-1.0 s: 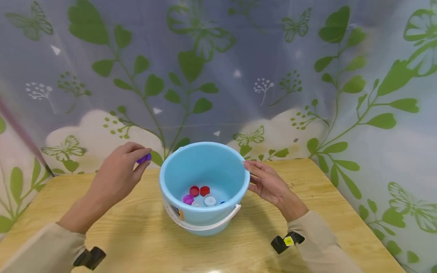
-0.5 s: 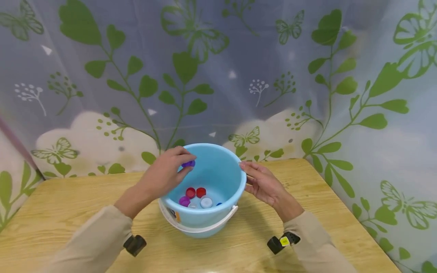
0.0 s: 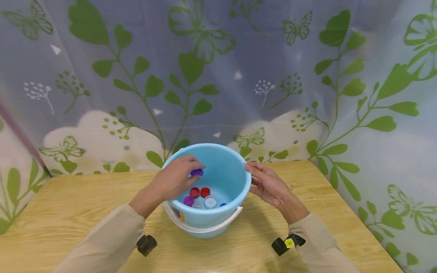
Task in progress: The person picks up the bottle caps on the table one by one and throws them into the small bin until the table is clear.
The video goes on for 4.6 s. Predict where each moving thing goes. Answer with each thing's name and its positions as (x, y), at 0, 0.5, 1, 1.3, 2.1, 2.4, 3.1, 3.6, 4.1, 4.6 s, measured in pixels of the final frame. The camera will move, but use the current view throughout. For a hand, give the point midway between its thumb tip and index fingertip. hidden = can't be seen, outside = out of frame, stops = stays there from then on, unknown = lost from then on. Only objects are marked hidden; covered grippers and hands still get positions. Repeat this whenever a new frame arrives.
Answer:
purple bottle cap: (197, 173) (185, 197) hidden hidden hidden hidden hidden hidden hidden hidden
purple bottle cap: hidden hidden hidden outside hidden hidden (184, 262) (188, 192) (205, 174) (201, 175)
left hand: (204, 172) (204, 169) (197, 156) (198, 165) outside unknown

